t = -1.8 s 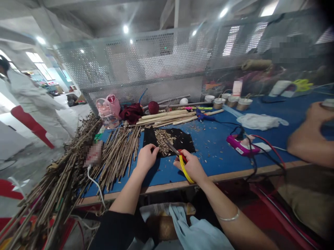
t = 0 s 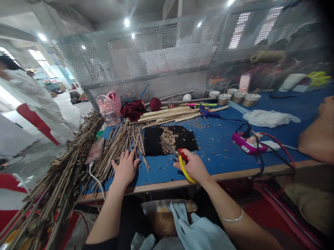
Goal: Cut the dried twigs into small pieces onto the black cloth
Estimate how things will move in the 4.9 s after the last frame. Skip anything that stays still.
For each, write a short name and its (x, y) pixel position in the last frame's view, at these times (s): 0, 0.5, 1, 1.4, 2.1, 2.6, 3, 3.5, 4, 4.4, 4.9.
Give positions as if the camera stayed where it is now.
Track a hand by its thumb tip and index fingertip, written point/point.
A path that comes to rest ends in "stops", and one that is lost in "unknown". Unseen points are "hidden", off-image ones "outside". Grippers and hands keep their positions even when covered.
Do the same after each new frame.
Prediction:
scissors with yellow and red handles: (180, 156) (179, 156) (178, 156) (178, 156) (177, 156) (178, 156) (192, 152) (187, 153) (187, 151) (183, 113) (174, 125)
dried twig: hidden hidden hidden hidden (136, 132) (139, 131) (157, 134) (133, 124) (140, 123) (172, 137) (172, 154)
left hand: (137, 158)/(135, 150) (143, 160)/(143, 155) (137, 144)/(138, 140) (134, 139)/(133, 140) (140, 135)/(137, 135) (140, 134)/(142, 138) (161, 142)/(155, 143) (133, 134)/(133, 137) (141, 132)/(143, 135) (175, 138)/(176, 142) (171, 138)/(171, 144)
right hand: (175, 163)/(176, 156) (174, 163)/(178, 158) (173, 163)/(177, 157) (174, 163)/(177, 157) (174, 163)/(177, 157) (174, 164)/(177, 157) (182, 155)/(186, 154) (179, 159)/(182, 155) (179, 154)/(182, 153) (172, 120)/(177, 120) (166, 134)/(170, 132)

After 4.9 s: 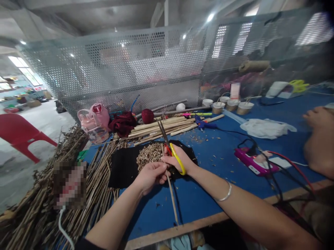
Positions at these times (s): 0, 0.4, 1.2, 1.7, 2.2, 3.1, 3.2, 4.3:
scissors with yellow and red handles: (170, 146) (163, 143) (164, 151) (162, 158) (162, 161) stops
left hand: (167, 165)/(168, 170) (163, 163)/(166, 167) (159, 162)/(161, 167) (158, 162)/(160, 165) (158, 162)/(160, 170) (159, 164)/(161, 170) (158, 163)/(161, 169) (155, 161)/(159, 166)
right hand: (161, 159)/(166, 155) (155, 155)/(160, 153) (158, 163)/(165, 158) (157, 176)/(164, 162) (157, 174)/(166, 167) (155, 174)/(164, 165) stops

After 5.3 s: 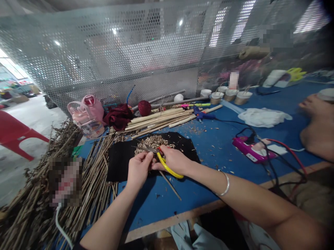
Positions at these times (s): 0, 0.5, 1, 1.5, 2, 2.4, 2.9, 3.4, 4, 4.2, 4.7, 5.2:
dried twig: (166, 178) (165, 179) (161, 184) (162, 186) (167, 180) (165, 178) (165, 176) stops
right hand: (152, 169)/(160, 154) (153, 166)/(162, 158) (155, 163)/(165, 159) (154, 167)/(162, 156) (155, 169)/(162, 152) (155, 165)/(163, 155) (156, 169)/(162, 152) (153, 166)/(160, 154) (154, 163)/(163, 156) (156, 169)/(163, 153) (155, 169)/(163, 152) (154, 165)/(163, 155)

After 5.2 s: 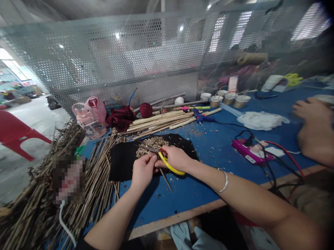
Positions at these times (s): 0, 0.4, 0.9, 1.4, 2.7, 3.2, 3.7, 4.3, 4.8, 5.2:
left hand: (158, 156)/(161, 159) (158, 155)/(160, 156) (157, 154)/(159, 160) (157, 154)/(159, 161) (155, 153)/(154, 158) (153, 152)/(154, 157) (154, 152)/(152, 157) (156, 154)/(157, 159) (156, 155)/(156, 162) (157, 154)/(158, 159)

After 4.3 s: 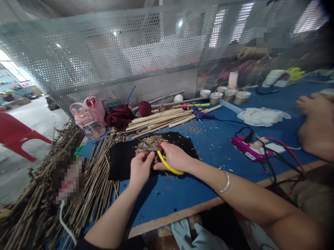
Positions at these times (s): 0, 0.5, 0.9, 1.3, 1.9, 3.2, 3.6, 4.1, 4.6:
dried twig: (163, 171) (162, 169) (162, 168) (163, 167) (161, 167) (157, 169) stops
right hand: (154, 169)/(161, 152) (155, 164)/(163, 153) (155, 160)/(164, 155) (156, 160)/(165, 155) (155, 167)/(162, 152) (155, 164)/(162, 151) (155, 170)/(161, 153) (153, 166)/(161, 152) (153, 163)/(163, 153)

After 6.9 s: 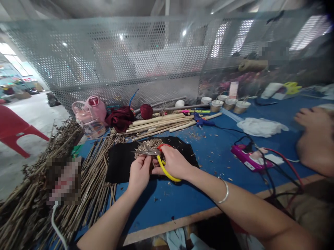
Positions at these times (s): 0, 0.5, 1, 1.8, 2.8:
scissors with yellow and red handles: (159, 155) (157, 155) (166, 135) (162, 143) (156, 149)
dried twig: (152, 164) (152, 163) (151, 150) (151, 159) (152, 157)
left hand: (151, 155)/(154, 157) (152, 155)/(156, 158) (145, 142)/(147, 143) (146, 146)/(148, 147) (152, 151)/(155, 150)
right hand: (152, 172)/(160, 155) (152, 169)/(160, 154) (158, 140)/(164, 132) (155, 145)/(158, 140) (150, 162)/(156, 147)

